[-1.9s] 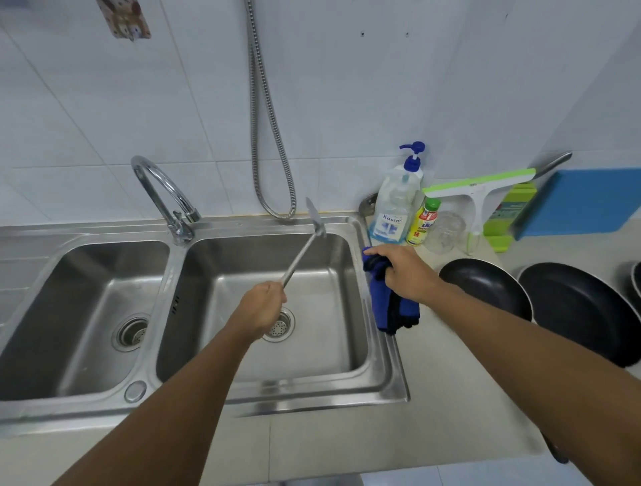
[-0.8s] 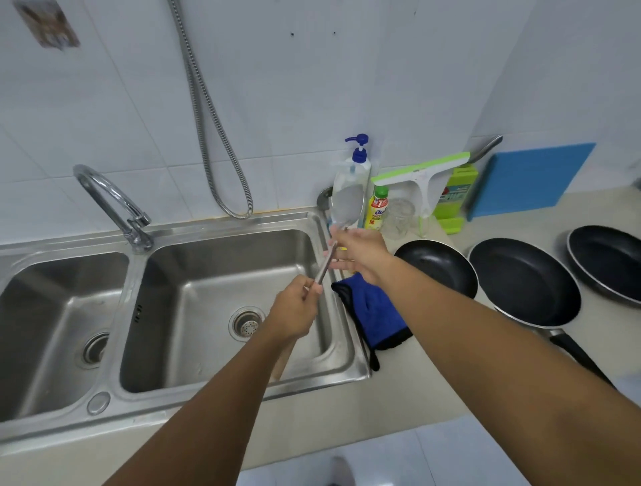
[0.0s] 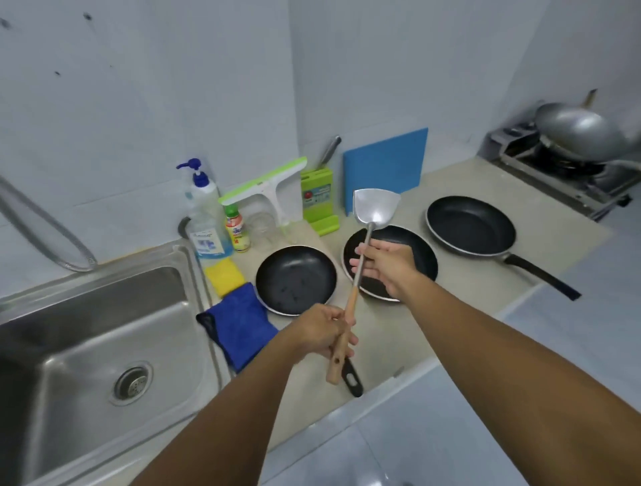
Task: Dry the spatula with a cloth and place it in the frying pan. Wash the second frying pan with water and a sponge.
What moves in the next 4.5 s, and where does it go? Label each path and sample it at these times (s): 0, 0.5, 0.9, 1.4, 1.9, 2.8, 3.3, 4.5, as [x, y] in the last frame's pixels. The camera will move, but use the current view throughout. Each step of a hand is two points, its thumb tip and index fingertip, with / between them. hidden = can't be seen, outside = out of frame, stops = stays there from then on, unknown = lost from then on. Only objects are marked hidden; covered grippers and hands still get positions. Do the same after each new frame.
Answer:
metal spatula with wooden handle: [358, 279] [486, 259] [495, 245] [491, 241] [490, 248] stops
left hand: [348, 319]/[351, 327] [501, 290]/[492, 289] [519, 266]/[509, 268] [518, 254]/[512, 257] [520, 260]/[515, 264] [433, 272]/[419, 273] [343, 322]/[335, 318] [367, 276]/[366, 269]
right hand: [359, 251]/[361, 247] [477, 241]/[479, 235] [486, 240]/[483, 237] [478, 236]/[476, 238] [476, 242]/[470, 238] [453, 249]/[429, 239] [378, 283]/[362, 281] [408, 300]/[413, 270]

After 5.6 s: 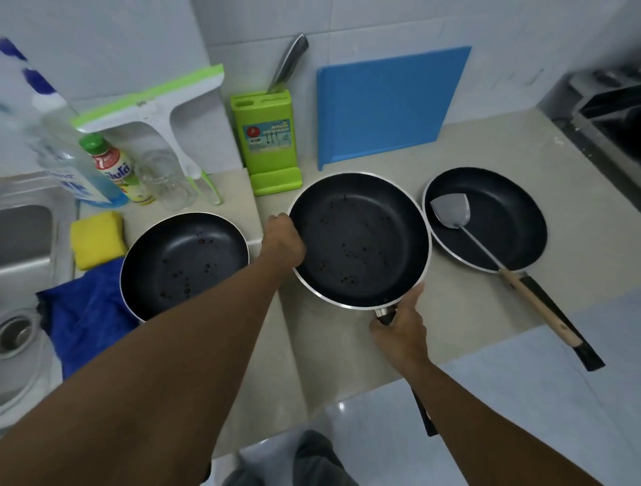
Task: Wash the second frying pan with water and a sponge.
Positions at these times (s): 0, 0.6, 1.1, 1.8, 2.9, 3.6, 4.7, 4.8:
large black frying pan with maroon underside: [360, 240] [238, 206] outside outside outside outside outside outside
left hand: [291, 240]/[285, 227] [109, 249]/[115, 207] outside outside outside outside outside outside
right hand: [375, 320]/[420, 279] [286, 323]/[348, 236] outside/[74, 368] outside outside outside outside outside

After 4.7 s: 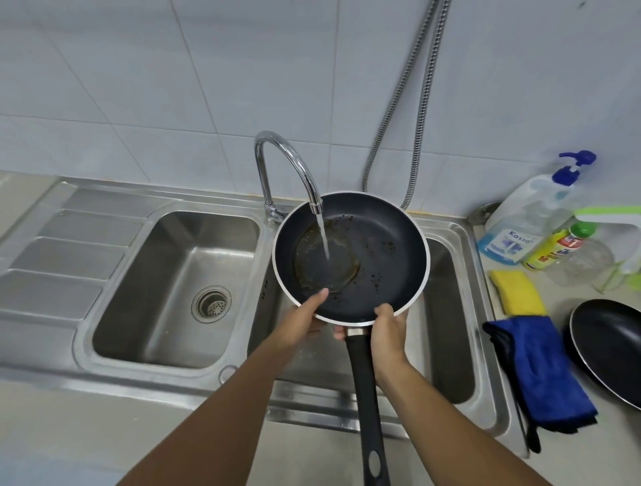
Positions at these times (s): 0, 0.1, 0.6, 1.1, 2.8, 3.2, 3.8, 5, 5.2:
large black frying pan with maroon underside: [352, 259] [350, 258] [350, 257] [338, 257] [342, 278] [344, 274] [337, 273] [335, 264] [341, 264]
yellow sponge: [518, 294] [518, 294] [518, 294] [518, 294] [297, 197] [347, 243] [362, 294] [382, 238] [390, 231]
left hand: [329, 291]/[332, 301] [330, 303]/[330, 306] [345, 315]/[350, 317] [326, 303]/[352, 321] [305, 319]/[312, 328] [312, 325]/[317, 334] [321, 351]/[319, 345] [312, 333]/[311, 320] [312, 329]/[313, 316]
right hand: [374, 312]/[381, 291] [371, 310]/[382, 288] [375, 305]/[381, 293] [450, 288]/[450, 281] [303, 217]/[280, 205] [350, 258]/[348, 237] [365, 311]/[361, 301] [383, 260]/[371, 245] [397, 249]/[381, 236]

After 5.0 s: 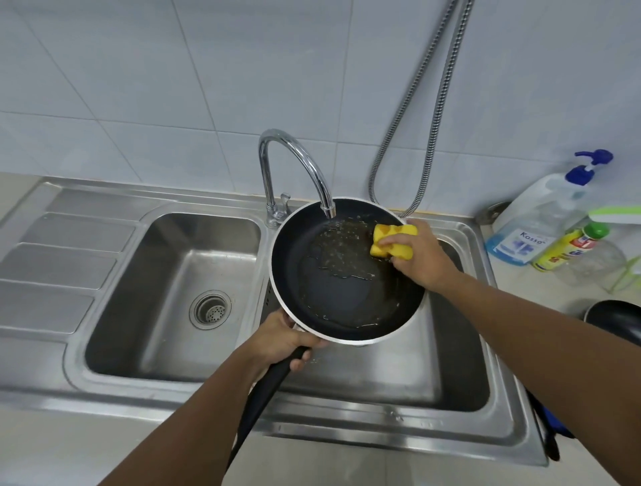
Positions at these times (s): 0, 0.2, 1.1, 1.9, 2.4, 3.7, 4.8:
large black frying pan with maroon underside: [348, 271] [354, 270] [375, 264] [364, 266] [348, 252] [383, 266] [373, 275]
yellow sponge: [393, 240] [400, 233] [365, 219] [379, 233] [353, 291] hidden [517, 290]
left hand: [325, 345]/[323, 331] [326, 341]/[324, 326] [339, 327]/[336, 327] [331, 328]/[329, 331] [322, 316]/[321, 313] [355, 332]/[353, 335] [351, 341]/[346, 350]
right hand: [394, 264]/[381, 248] [409, 252]/[392, 239] [364, 227]/[364, 221] [381, 241]/[378, 237] [355, 308]/[354, 301] [361, 238]/[368, 262] [462, 275]/[471, 266]

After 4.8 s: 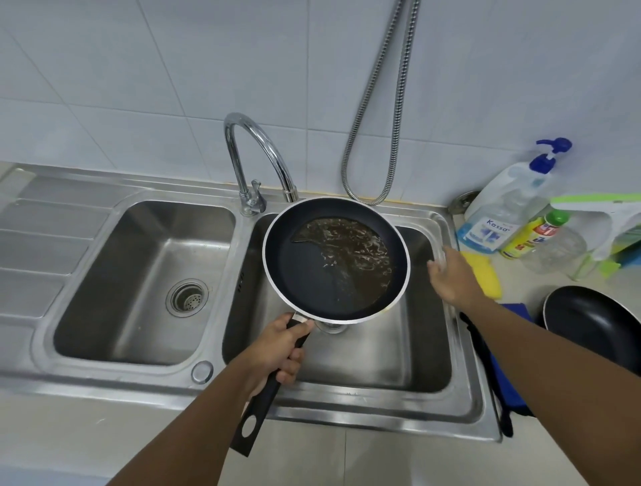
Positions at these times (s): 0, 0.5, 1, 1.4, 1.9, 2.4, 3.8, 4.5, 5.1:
large black frying pan with maroon underside: [337, 260] [322, 261] [317, 261] [316, 259] [320, 253] [321, 249] [306, 249] [297, 238] [305, 233]
chrome faucet lever: [255, 193] [255, 193] [251, 195] [247, 202] stops
left hand: [313, 323]/[308, 332] [296, 325]/[293, 335] [286, 318]/[288, 324] [288, 315]/[288, 321] [295, 309]/[296, 313] [291, 308]/[292, 303] [277, 307]/[276, 307] [273, 296]/[271, 291] [281, 301]/[278, 290]
right hand: [430, 261]/[440, 253] [337, 205]/[321, 197] [275, 152]/[262, 184] [270, 157]/[254, 193] [287, 274]/[277, 254] [281, 269]/[276, 238] [287, 240]/[300, 216] [285, 285]/[292, 267] [296, 217]/[319, 204]

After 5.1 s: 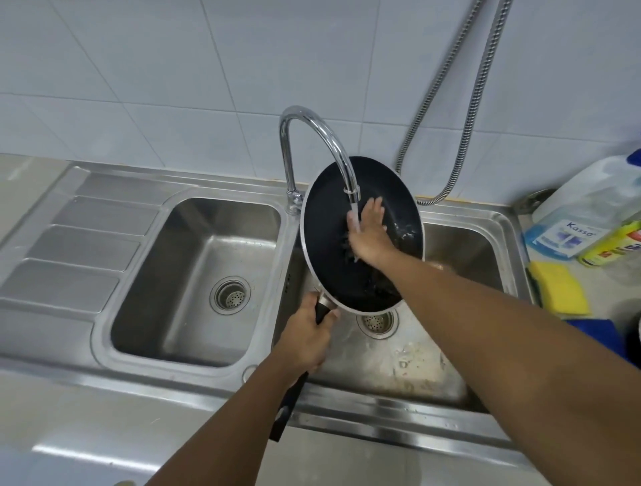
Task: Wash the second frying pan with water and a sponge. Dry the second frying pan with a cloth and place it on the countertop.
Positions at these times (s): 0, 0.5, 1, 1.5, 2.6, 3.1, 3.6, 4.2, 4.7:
large black frying pan with maroon underside: [363, 235] [364, 241] [354, 228] [362, 242] [386, 256] [402, 267] [407, 261] [420, 254] [441, 254]
left hand: [337, 307]/[333, 296] [336, 307]/[334, 297] [326, 297]/[320, 286] [341, 307]/[338, 299] [335, 297]/[336, 285] [308, 227]/[313, 214] [302, 243]/[309, 216] [343, 332]/[342, 318] [424, 311]/[422, 335]
right hand: [350, 217]/[372, 202] [338, 259]/[343, 227] [338, 285]/[341, 267] [384, 295]/[386, 272] [420, 299]/[403, 310] [429, 321]/[419, 328] [433, 314]/[434, 298] [438, 319]/[485, 270] [470, 317]/[459, 319]

